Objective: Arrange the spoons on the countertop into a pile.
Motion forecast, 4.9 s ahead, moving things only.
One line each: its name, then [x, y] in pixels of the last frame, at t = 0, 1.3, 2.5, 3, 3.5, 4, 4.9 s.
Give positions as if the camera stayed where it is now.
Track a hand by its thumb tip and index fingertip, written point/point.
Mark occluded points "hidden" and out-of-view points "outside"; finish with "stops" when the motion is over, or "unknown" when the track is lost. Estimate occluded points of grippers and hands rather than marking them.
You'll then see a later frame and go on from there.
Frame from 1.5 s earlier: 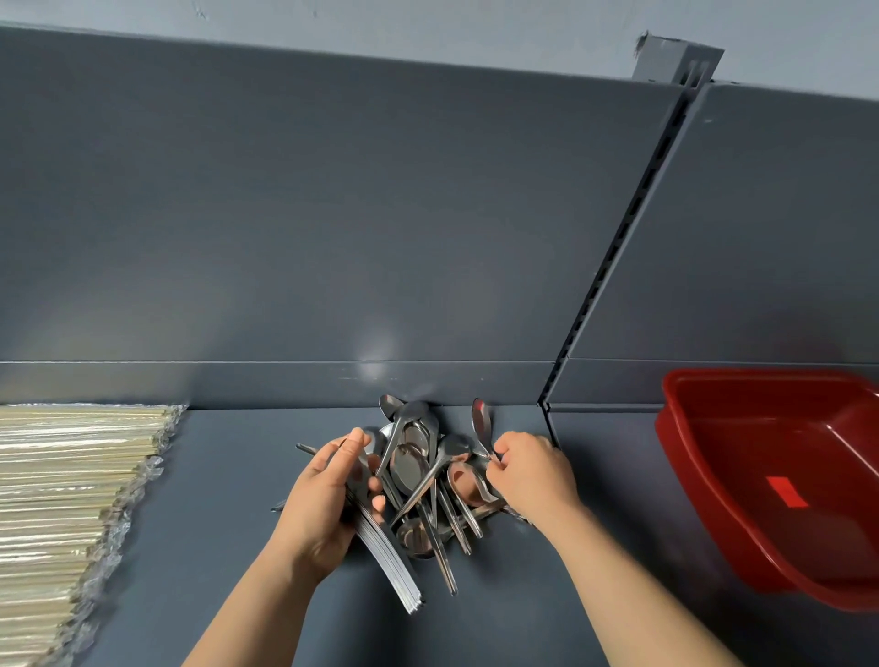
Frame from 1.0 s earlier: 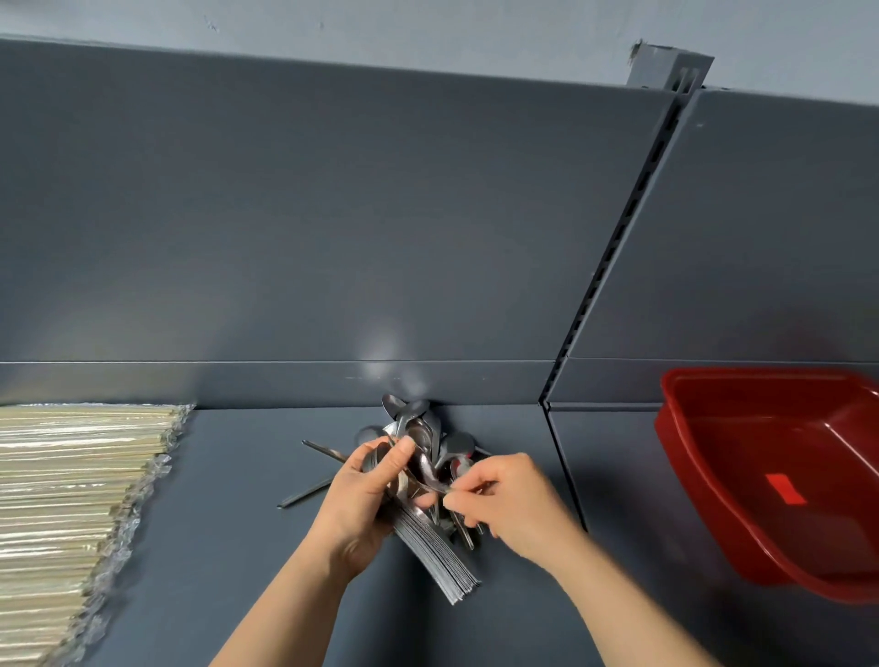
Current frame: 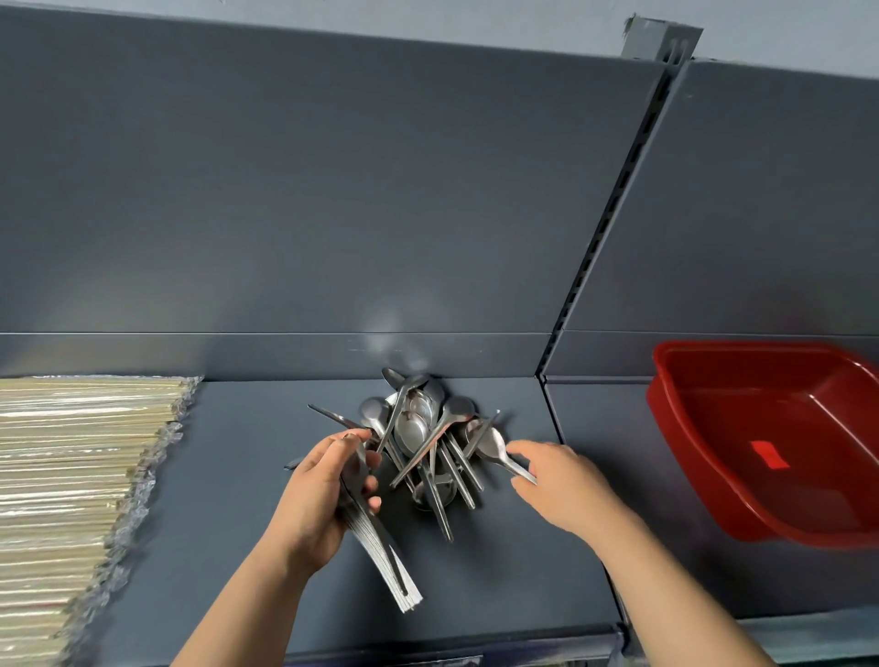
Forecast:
stack of nested metal spoons: [374, 539] [384, 543] [454, 516] [449, 506] [413, 506] [363, 508] [367, 498]
few metal spoons: [505, 458] [518, 452] [481, 444] [453, 453] hidden hidden hidden
metal spoon: [429, 443] [429, 443] [429, 443] [429, 443] [429, 443] [449, 441] [460, 423]
left hand: [363, 438]/[376, 438] [377, 436]/[390, 434] [437, 437]/[441, 428] [426, 433]/[417, 433] [389, 424]/[391, 417] [347, 419]/[352, 412] [358, 406]/[366, 406]
right hand: [520, 471]/[507, 451] [554, 472]/[550, 471] [517, 469]/[518, 467] [501, 478]/[483, 479] [459, 467]/[447, 480] [443, 407]/[455, 421] [444, 393]/[456, 398]

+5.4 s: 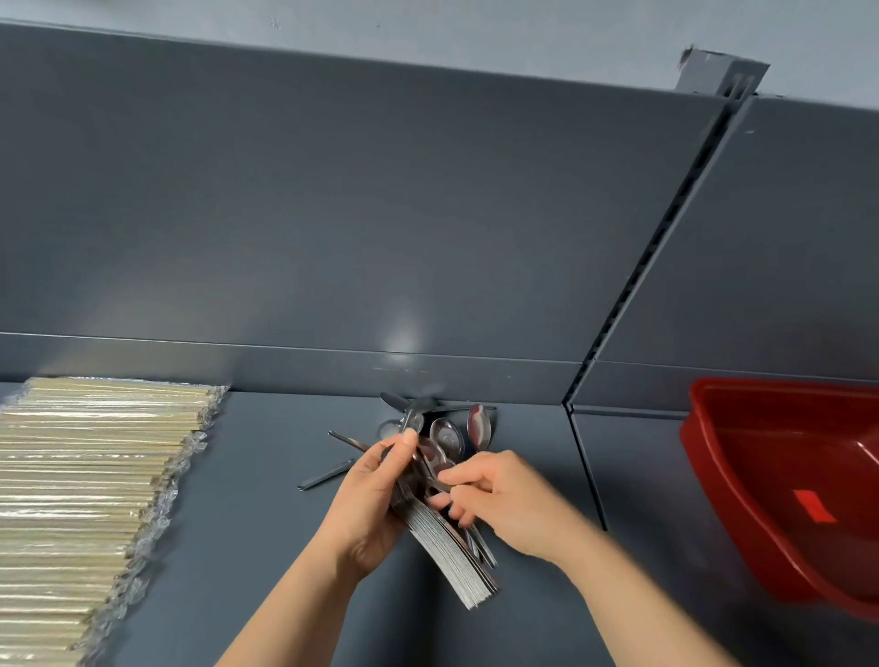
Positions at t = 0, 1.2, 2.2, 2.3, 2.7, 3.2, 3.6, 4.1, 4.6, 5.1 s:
stack of nested metal spoons: [435, 539] [377, 588] [390, 594] [406, 586] [430, 569] [405, 582] [335, 583] [342, 581] [336, 582] [406, 616]
small bunch of metal spoons: [453, 443] [443, 503] [486, 506] [469, 516] [424, 599] [418, 630] hidden hidden hidden hidden
metal spoon: hidden [410, 505] [410, 505] [410, 505] [410, 505] [410, 505] [411, 494] [474, 448] [474, 431] [459, 432]
metal spoon: hidden hidden [378, 506] [378, 506] [378, 506] [378, 506] [378, 506] [378, 506] [400, 492] [447, 615]
left hand: [421, 435]/[434, 447] [353, 481]/[370, 474] [370, 488]/[384, 482] [382, 484]/[396, 480] [383, 438]/[429, 463] [386, 474]/[395, 469] [303, 481]/[316, 476] [314, 478]/[330, 475] [310, 477]/[328, 473] [423, 491]/[443, 498]
right hand: [460, 489]/[434, 480] [475, 502]/[480, 507] [522, 493]/[525, 515] [515, 504]/[530, 528] [483, 534]/[494, 567] [456, 531]/[419, 530] [410, 490]/[430, 484] [500, 472]/[487, 471] [461, 468]/[473, 480] [458, 483]/[465, 487]

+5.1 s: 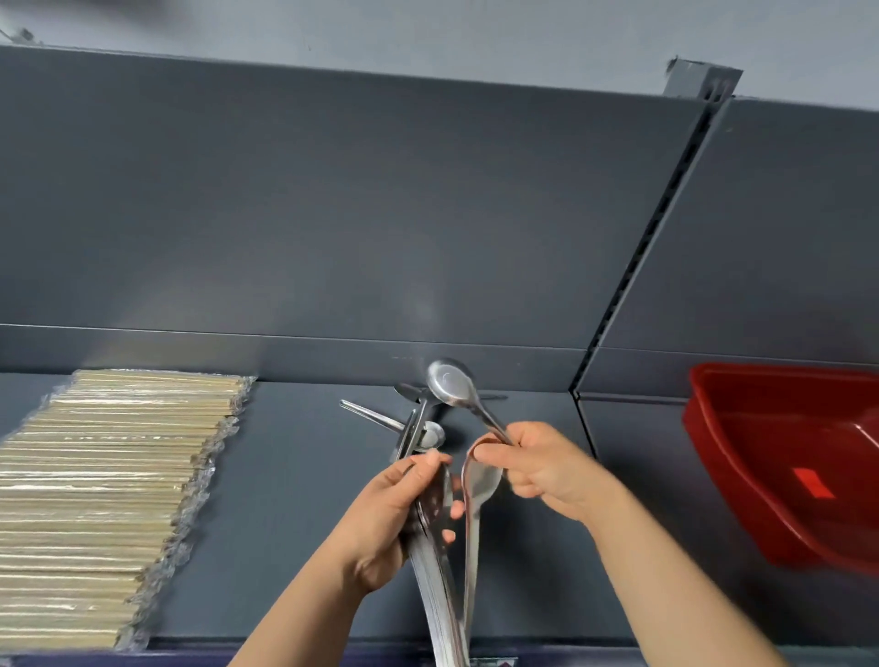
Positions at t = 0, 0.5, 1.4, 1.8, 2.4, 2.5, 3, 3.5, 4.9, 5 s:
stack of nested metal spoons: [430, 567] [438, 590] [369, 539] [367, 542] [419, 538] [427, 552] [429, 555] [384, 541] [339, 537] [334, 538]
metal spoon: [474, 404] [449, 432] hidden hidden hidden hidden hidden hidden hidden hidden
metal spoon: [474, 523] [434, 554] hidden hidden hidden hidden hidden hidden hidden hidden
pair of metal spoons: [394, 422] [394, 422] [394, 422] [419, 421] [496, 449] [483, 469] [423, 511] [364, 495] hidden hidden
metal spoon: [418, 426] [418, 426] [418, 426] [418, 426] [418, 426] [418, 426] [418, 426] [436, 420] [423, 398] [406, 391]
left hand: [443, 456]/[460, 465] [430, 508]/[440, 478] [344, 473]/[347, 451] [346, 462]/[348, 444] [426, 436]/[429, 437] [441, 446]/[446, 447] [443, 489]/[451, 468] [372, 468]/[380, 431] [309, 474]/[312, 449] [304, 478]/[306, 451]
right hand: [474, 454]/[480, 457] [452, 452]/[447, 477] [442, 445]/[451, 437] [493, 421]/[489, 429] [525, 393]/[522, 389] [499, 412]/[495, 409] [433, 448]/[431, 446] [436, 434]/[446, 442] [465, 409]/[456, 408] [451, 407]/[441, 406]

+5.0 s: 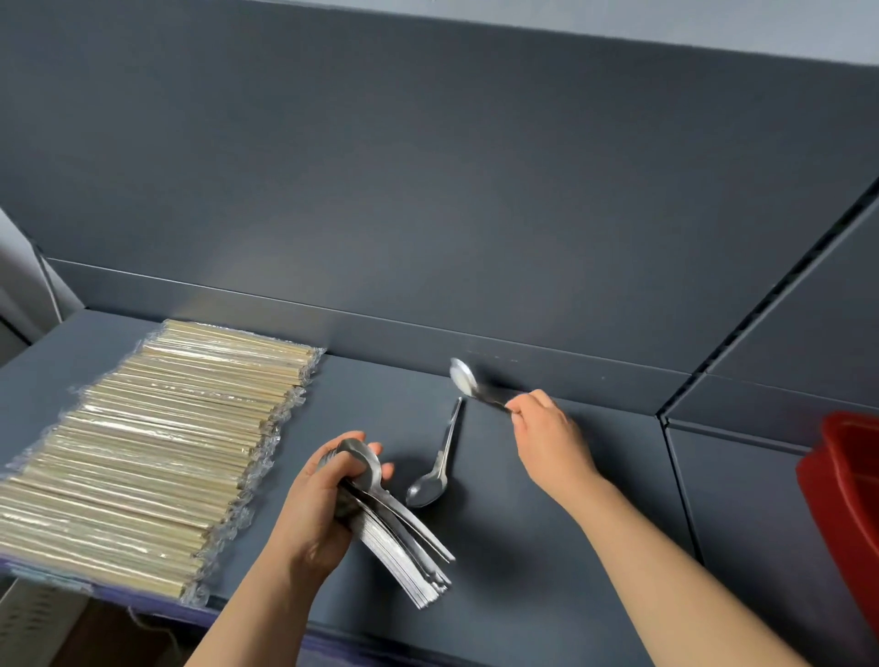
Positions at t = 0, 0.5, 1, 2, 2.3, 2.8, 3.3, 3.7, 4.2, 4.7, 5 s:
stack of nested metal spoons: [389, 534] [385, 542] [435, 542] [506, 573] [524, 589] [522, 596] [533, 599] stops
metal spoon: [483, 396] [442, 441] [443, 481] hidden hidden hidden hidden hidden hidden hidden hidden
metal spoon: [483, 396] [442, 441] [443, 481] hidden hidden hidden hidden hidden hidden hidden hidden
metal spoon: [442, 458] [452, 469] [443, 483] hidden hidden hidden hidden hidden hidden hidden hidden
left hand: [365, 466]/[370, 439] [359, 456]/[357, 443] [411, 439]/[417, 445] [543, 507]/[544, 474] [558, 515]/[553, 490] [548, 519]/[540, 481] [542, 501]/[543, 483] [541, 511]/[540, 475] [542, 521]/[527, 464] [539, 518]/[519, 461] [532, 515]/[506, 448]
right hand: [522, 413]/[510, 410] [471, 445]/[458, 438] [472, 492]/[472, 498] [516, 578]/[518, 554] [533, 587]/[535, 550] [526, 587]/[525, 548] [530, 590]/[537, 565] [536, 595]/[545, 569] [542, 596]/[549, 569] [545, 586]/[555, 566] [545, 583]/[557, 569]

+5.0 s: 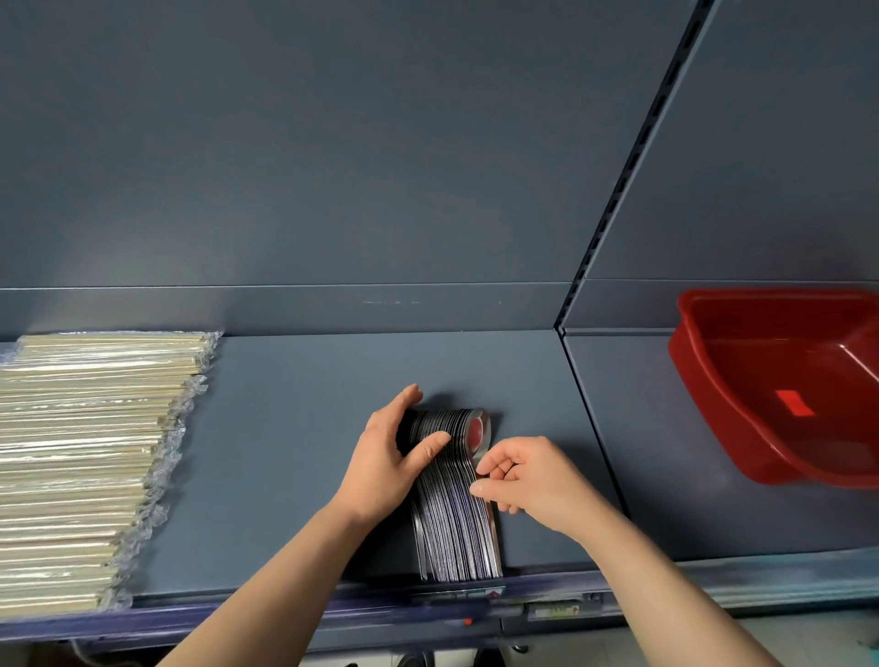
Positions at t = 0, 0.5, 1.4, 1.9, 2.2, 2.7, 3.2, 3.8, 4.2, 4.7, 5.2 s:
metal spoon: hidden hidden hidden hidden hidden [418, 479] [415, 483] [444, 472] [503, 477] [496, 480] [514, 489]
metal spoon: hidden hidden hidden hidden hidden hidden hidden hidden [417, 478] [413, 485] [448, 455]
left hand: [446, 434]/[418, 384] [420, 423]/[415, 392] [408, 438]/[414, 422] [420, 458]/[415, 433] [420, 458]/[414, 440] [423, 470]/[413, 465] [399, 438]/[390, 463] [427, 427]/[429, 436] [392, 422]/[376, 428] [389, 438]/[391, 459] [419, 401]/[421, 421]
right hand: [470, 492]/[479, 477] [469, 488]/[483, 481] [467, 483]/[482, 483] [471, 479]/[488, 482] [474, 474]/[490, 482] [480, 468]/[493, 481] [481, 465]/[494, 480] [458, 405]/[459, 404] [512, 419]/[509, 421] [492, 423]/[496, 419] [492, 408]/[499, 411]

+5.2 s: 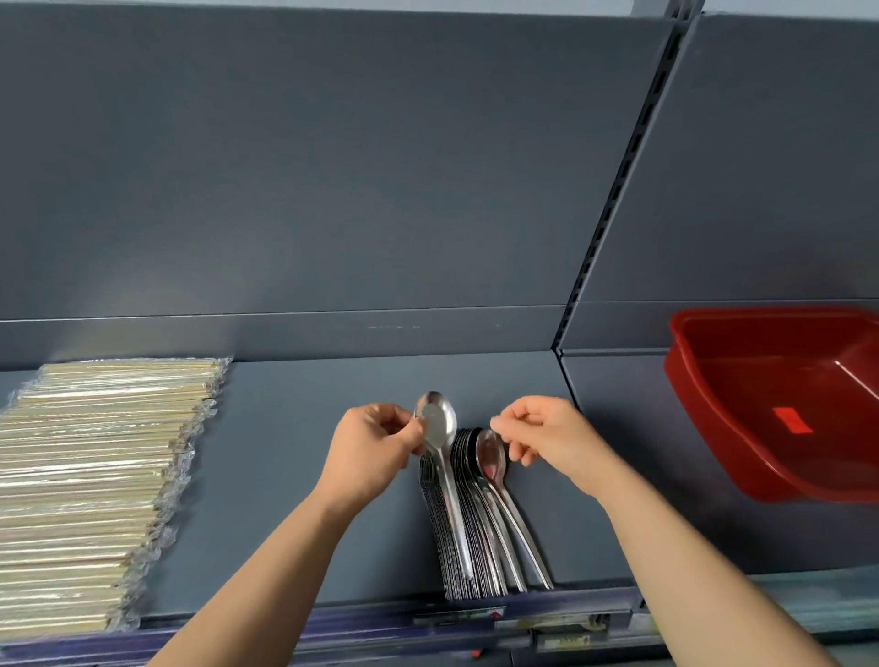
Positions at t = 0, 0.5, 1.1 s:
metal spoon: [448, 474] [524, 496] [506, 509]
left hand: [419, 422]/[421, 441] [426, 443]/[408, 441] [430, 464]/[412, 467]
right hand: [490, 427]/[498, 431] [509, 449]/[514, 443] [504, 493]/[511, 477]

